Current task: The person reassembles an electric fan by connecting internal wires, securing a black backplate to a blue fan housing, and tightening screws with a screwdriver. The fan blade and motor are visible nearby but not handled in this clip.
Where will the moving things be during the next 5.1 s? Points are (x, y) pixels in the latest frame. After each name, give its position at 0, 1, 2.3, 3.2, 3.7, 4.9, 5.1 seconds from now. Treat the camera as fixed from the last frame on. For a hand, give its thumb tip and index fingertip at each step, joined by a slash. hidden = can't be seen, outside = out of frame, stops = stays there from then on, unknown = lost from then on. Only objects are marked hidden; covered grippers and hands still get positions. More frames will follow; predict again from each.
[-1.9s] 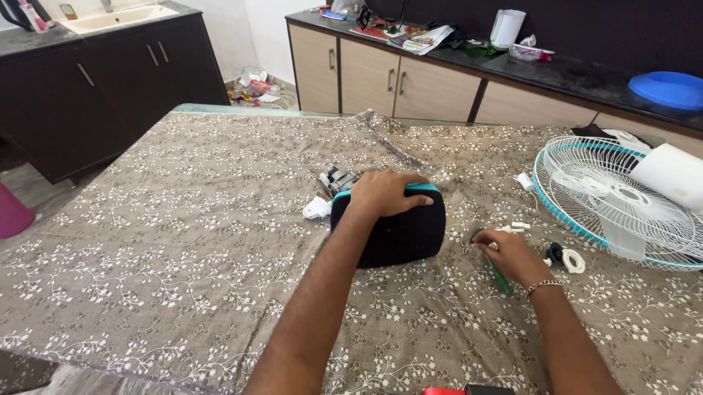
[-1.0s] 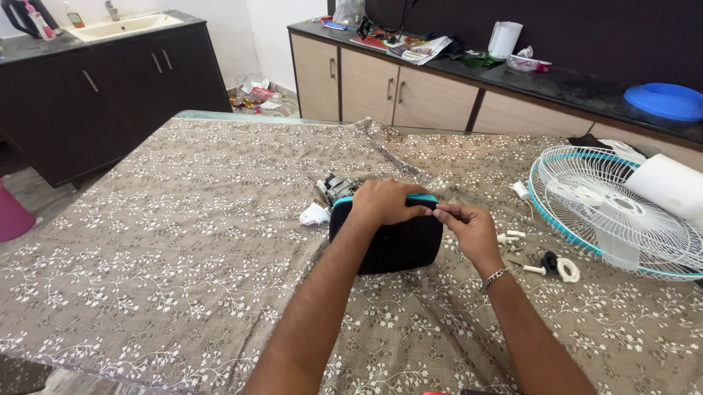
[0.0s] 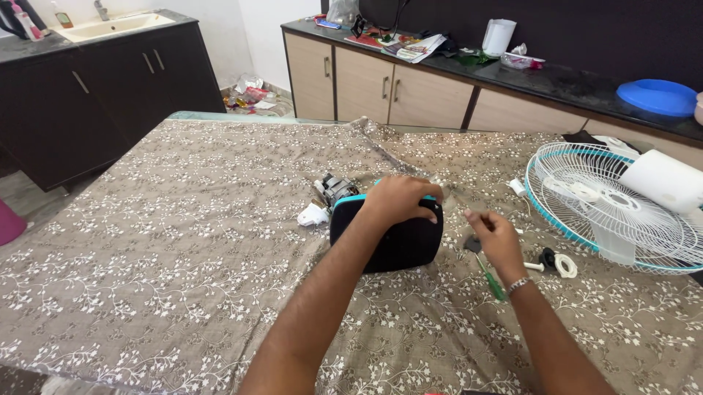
green-handled screwdriver: (492, 283) (486, 192) (440, 238) hidden hidden hidden (451, 233)
left hand: (434, 222)/(436, 201) (429, 212)/(435, 200) (427, 208)/(430, 197) (431, 211)/(429, 202) stops
right hand: (466, 215)/(468, 224) (479, 195)/(483, 188) (428, 234)/(439, 230) (440, 231)/(434, 227) (439, 234)/(438, 230) (442, 234)/(443, 232) (433, 237)/(444, 236)

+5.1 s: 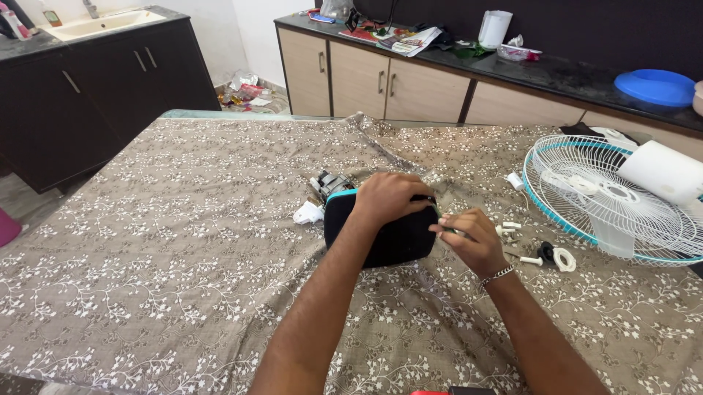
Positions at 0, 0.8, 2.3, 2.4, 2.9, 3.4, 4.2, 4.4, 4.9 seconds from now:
green-handled screwdriver: (448, 229) (449, 224) (453, 218) (450, 217) (447, 215) stops
right hand: (430, 233)/(442, 231) (445, 233)/(440, 224) (454, 223)/(460, 229) (457, 219)/(461, 232) (450, 218)/(453, 236) (448, 214)/(459, 218) (454, 234)/(444, 219) (455, 233)/(449, 223) (443, 228)/(445, 217)

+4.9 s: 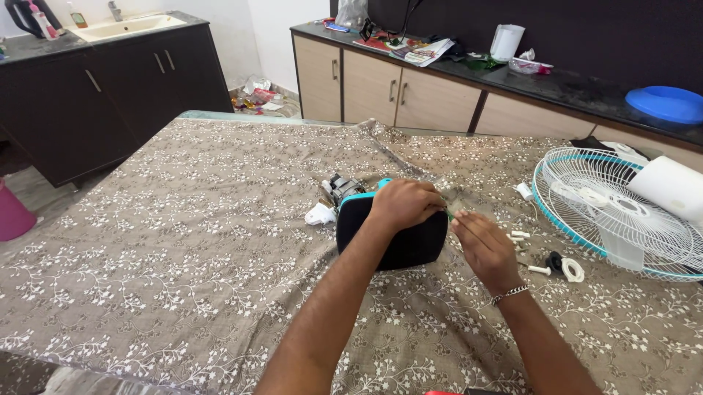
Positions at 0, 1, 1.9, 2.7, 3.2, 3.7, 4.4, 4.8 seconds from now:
blue fan housing with black backplate: (392, 230) (391, 231) (388, 229) (408, 211) (399, 205) (397, 204) (405, 211) (399, 205)
green-handled screwdriver: (453, 216) (495, 210) (479, 256) (454, 237) (414, 254) (408, 264) (403, 265) (395, 272)
small silver screw: hidden hidden (436, 202) (447, 169) (415, 151) (414, 147) (434, 160) (418, 149)
small silver screw: hidden hidden hidden (434, 239) (388, 256) (385, 264) (385, 264) hidden
left hand: (440, 210)/(440, 205) (442, 214)/(441, 205) (361, 232)/(347, 222) (375, 219)/(367, 215) (366, 233)/(357, 215) (362, 230)/(354, 212) (369, 232)/(360, 213) (363, 230)/(359, 214)
right hand: (453, 231)/(455, 220) (507, 204)/(505, 206) (468, 261)/(471, 255) (441, 241)/(438, 239) (398, 255)/(393, 252) (393, 266)/(388, 264) (388, 266)/(386, 263) (389, 274)/(386, 260)

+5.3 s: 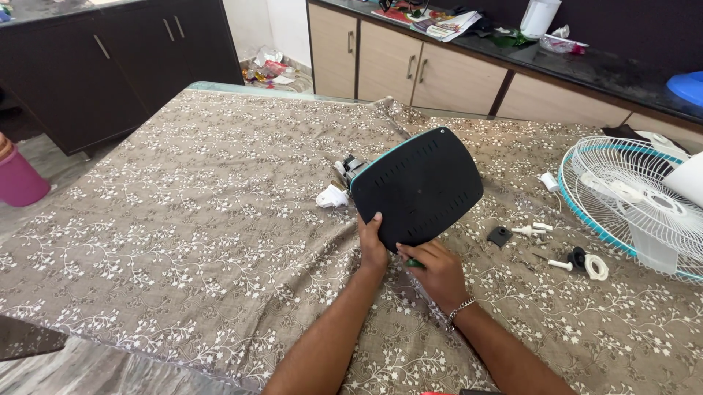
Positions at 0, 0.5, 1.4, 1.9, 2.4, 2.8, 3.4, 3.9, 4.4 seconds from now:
blue fan housing with black backplate: (417, 190) (416, 189) (415, 189) (413, 189) (412, 188) (422, 184) (425, 186) (406, 168) (402, 170)
green-handled screwdriver: (413, 262) (411, 261) (412, 262) (413, 264) (414, 263) (420, 259) (420, 255) (442, 216) (437, 234)
small silver screw: (443, 131) (438, 130) (439, 131) (440, 130) (435, 129) (448, 126) (453, 129) (419, 107) (408, 112)
left hand: (378, 214)/(373, 197) (378, 213)/(371, 197) (376, 215)/(367, 197) (376, 215)/(371, 197) (376, 213)/(372, 195) (385, 209)/(384, 193) (385, 209)/(384, 195) (388, 201)/(372, 188) (387, 202)/(368, 196)
right hand: (400, 262)/(400, 247) (397, 257)/(401, 247) (395, 256)/(403, 249) (401, 257)/(402, 244) (407, 256)/(401, 243) (413, 252)/(406, 236) (402, 249)/(412, 244) (444, 210)/(438, 212) (428, 231)/(428, 227)

